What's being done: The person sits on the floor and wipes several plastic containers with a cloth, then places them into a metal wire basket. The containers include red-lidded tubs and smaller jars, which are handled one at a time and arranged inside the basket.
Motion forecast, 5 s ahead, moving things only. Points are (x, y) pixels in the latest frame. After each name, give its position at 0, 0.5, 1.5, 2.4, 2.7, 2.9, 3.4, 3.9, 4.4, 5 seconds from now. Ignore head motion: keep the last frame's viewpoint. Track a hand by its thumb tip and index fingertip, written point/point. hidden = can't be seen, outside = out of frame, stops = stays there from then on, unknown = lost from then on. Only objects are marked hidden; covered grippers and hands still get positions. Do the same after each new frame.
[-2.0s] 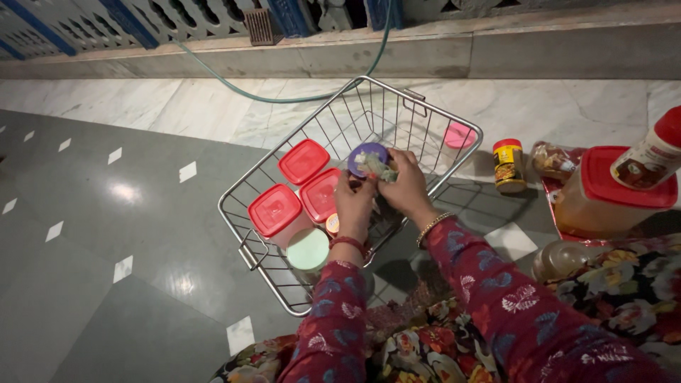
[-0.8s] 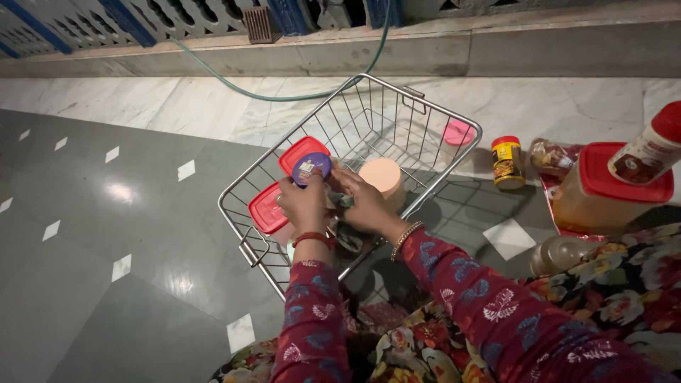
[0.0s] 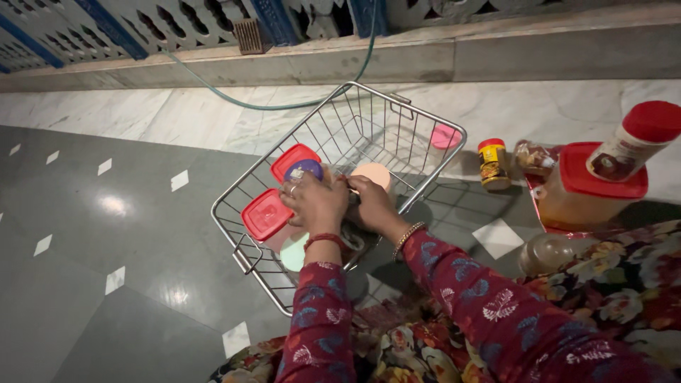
grey-green wiping cloth: (352, 218) (378, 215) (476, 205) (524, 229) (523, 241) (521, 247) (514, 244) (506, 241) (499, 238) (490, 229)
clear jar with pale yellow lid: (547, 255) (547, 255) (547, 255) (547, 255) hidden hidden hidden hidden hidden (466, 206)
left hand: (342, 178)/(309, 173) (370, 176)/(344, 171) (474, 165)/(460, 176) (518, 199)/(508, 208) (524, 205)/(511, 219) (526, 211)/(507, 221) (526, 220)/(498, 236) (520, 216)/(496, 236) (488, 192)/(467, 218) (409, 172)/(429, 183)
right hand: (342, 208)/(343, 182) (363, 188)/(365, 171) (466, 164)/(464, 167) (519, 201)/(528, 198) (522, 202)/(527, 196) (520, 202)/(524, 195) (516, 221)/(521, 221) (505, 227)/(513, 228) (484, 194)/(479, 205) (471, 219)/(474, 190)

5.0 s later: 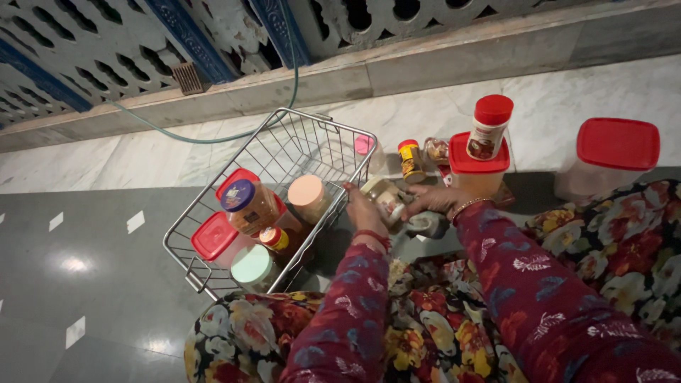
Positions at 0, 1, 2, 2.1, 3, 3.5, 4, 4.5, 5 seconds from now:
grey-green wiping cloth: (425, 222) (370, 220) (339, 231) (334, 230) (307, 260) (297, 277) (290, 289) (307, 277) (341, 255)
clear jar with pale yellow lid: (385, 200) (339, 185) (311, 211) (305, 211) (273, 248) (262, 257) (253, 256) stops
left hand: (344, 182)/(366, 191) (360, 180)/(315, 174) (301, 203)/(296, 193) (299, 203)/(290, 193) (279, 231)/(256, 238) (270, 253)/(242, 249) (263, 249)/(231, 245) (288, 243)/(266, 244) (325, 219)/(322, 222)
right hand: (406, 217)/(407, 191) (353, 205)/(351, 170) (324, 228)/(320, 191) (321, 226)/(316, 189) (291, 254)/(287, 232) (289, 266)/(274, 242) (282, 278)/(263, 248) (287, 264)/(278, 240) (322, 220)/(313, 225)

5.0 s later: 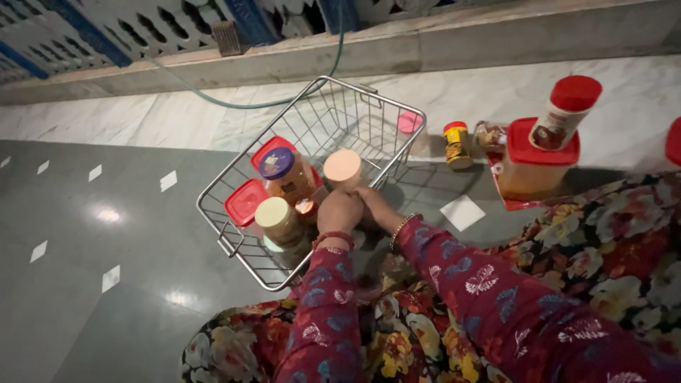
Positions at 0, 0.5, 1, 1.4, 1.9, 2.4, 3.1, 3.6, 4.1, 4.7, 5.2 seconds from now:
grey-green wiping cloth: (366, 229) (393, 215) (442, 197) (480, 164) (526, 171) (591, 119) (585, 121) (585, 113) (576, 119) (526, 156) (471, 176)
white labelled jar with round red cap: (563, 114) (563, 114) (563, 114) (563, 114) (563, 114) (563, 114) (582, 103) (581, 99) (563, 112) (522, 117) (461, 133)
left hand: (355, 191)/(351, 193) (392, 173)/(381, 180) (448, 158)/(438, 162) (499, 157)/(495, 148) (539, 160)/(523, 133) (580, 146)/(543, 102) (599, 151)/(546, 100) (600, 153)/(547, 102) (589, 147)/(539, 98) (524, 119)/(494, 97) (426, 138)/(407, 148)
right hand: (350, 192)/(340, 195) (383, 175)/(378, 177) (452, 150)/(445, 153) (502, 144)/(497, 144) (566, 140)/(568, 148) (574, 99)/(642, 93) (559, 113)/(628, 79) (557, 105)/(638, 69) (549, 112)/(598, 88) (522, 118)/(555, 87) (451, 138)/(485, 108)

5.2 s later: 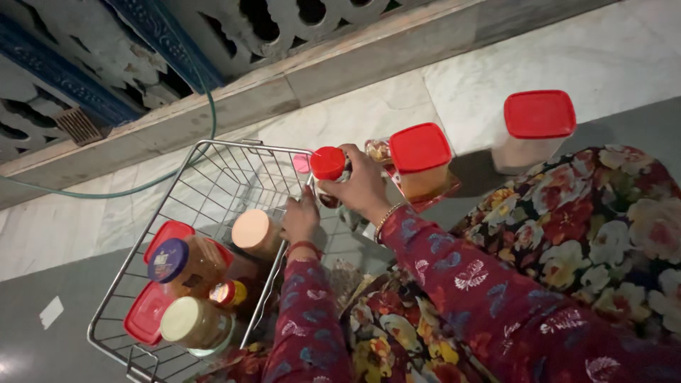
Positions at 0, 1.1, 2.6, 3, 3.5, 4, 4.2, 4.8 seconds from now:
grey-green wiping cloth: (351, 213) (339, 227) hidden hidden hidden (364, 205) (378, 203) (413, 187)
white labelled jar with round red cap: (329, 176) (312, 189) (350, 231) (341, 231) (344, 231) (357, 223) stops
red-lidded tub with yellow-orange contents: (421, 162) (421, 162) (421, 162) (421, 162) (421, 162) (421, 162) (421, 162) (500, 107)
metal wire basket: (211, 257) (252, 262) (282, 220) stops
left hand: (307, 185)/(295, 197) (334, 230)/(335, 231) (352, 199)/(335, 215) (342, 193)/(329, 217) (348, 183)/(332, 209) (368, 157)/(354, 173) (381, 157)/(371, 165) (422, 142)/(407, 141)
right hand: (320, 184)/(339, 149) (306, 196)/(324, 156) (340, 244)/(334, 237) (340, 225)/(336, 217) (342, 216)/(342, 214) (358, 176)/(364, 176) (373, 164)/(377, 161) (420, 146)/(432, 140)

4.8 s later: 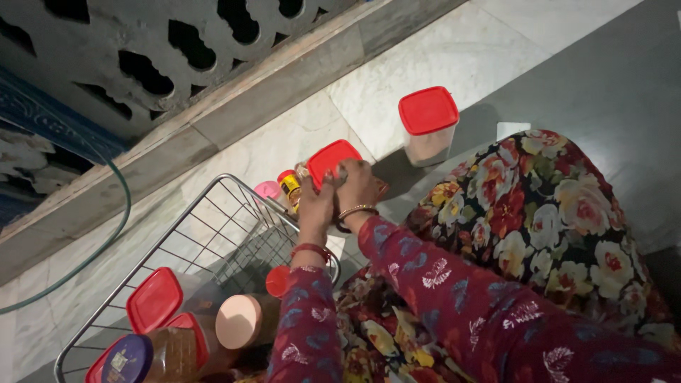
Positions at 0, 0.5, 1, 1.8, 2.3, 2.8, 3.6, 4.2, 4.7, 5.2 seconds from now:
grey-green wiping cloth: (339, 218) (349, 211) (349, 209) (355, 207) (342, 198) (325, 195) (301, 202) (280, 226) (273, 244) (276, 261)
red-lidded tub with yellow-orange contents: (336, 172) (337, 176) (334, 181) (341, 188) (330, 177) (306, 171) (265, 171) (228, 193) (218, 214) (224, 235)
left hand: (330, 176)/(319, 176) (321, 180)/(313, 177) (313, 188)/(316, 187) (325, 196)/(326, 192) (318, 190)/(315, 188) (295, 182)/(285, 190) (243, 178)/(237, 193) (203, 199)/(198, 214) (191, 221)/(187, 236) (202, 243)/(200, 260)
right hand: (333, 176)/(343, 167) (345, 175)/(358, 155) (353, 172)/(363, 156) (367, 177)/(373, 174) (356, 163)/(363, 162) (335, 152)/(337, 150) (302, 161)/(302, 154) (267, 185)/(263, 171) (254, 203)/(251, 191) (251, 226)/(257, 202)

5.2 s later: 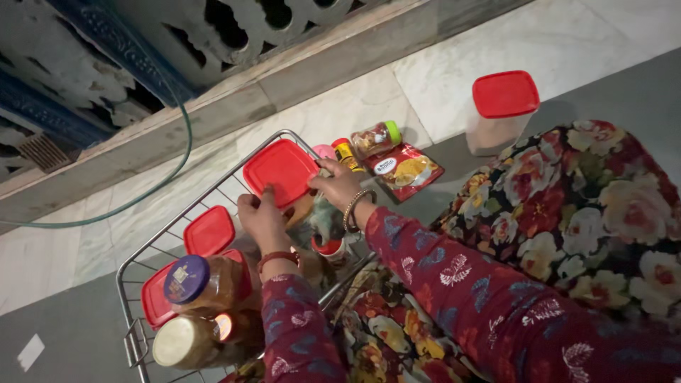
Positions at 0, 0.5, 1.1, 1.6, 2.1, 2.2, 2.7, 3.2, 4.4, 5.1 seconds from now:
grey-green wiping cloth: (325, 218) (320, 228) (309, 240) (302, 244) (301, 254) (301, 254) (303, 259) (307, 255) (336, 220) (378, 189)
red-lidded tub with yellow-orange contents: (284, 183) (280, 196) (270, 211) (265, 218) (264, 220) (263, 221) (259, 223) stops
left hand: (268, 184)/(263, 199) (271, 202)/(262, 214) (267, 226)/(253, 228) (261, 233)/(251, 233) (262, 230)/(241, 227) (262, 230)/(243, 228) (264, 222)/(235, 232) (281, 214)/(251, 233) (316, 172)/(302, 181) (365, 150)/(363, 149)
right hand: (309, 179)/(318, 160) (303, 201)/(308, 180) (291, 215)/(300, 191) (285, 220)/(292, 196) (283, 222)/(292, 200) (281, 223)/(291, 200) (278, 233)/(286, 204) (274, 231)/(273, 222) (312, 186)/(313, 181) (358, 144)/(355, 137)

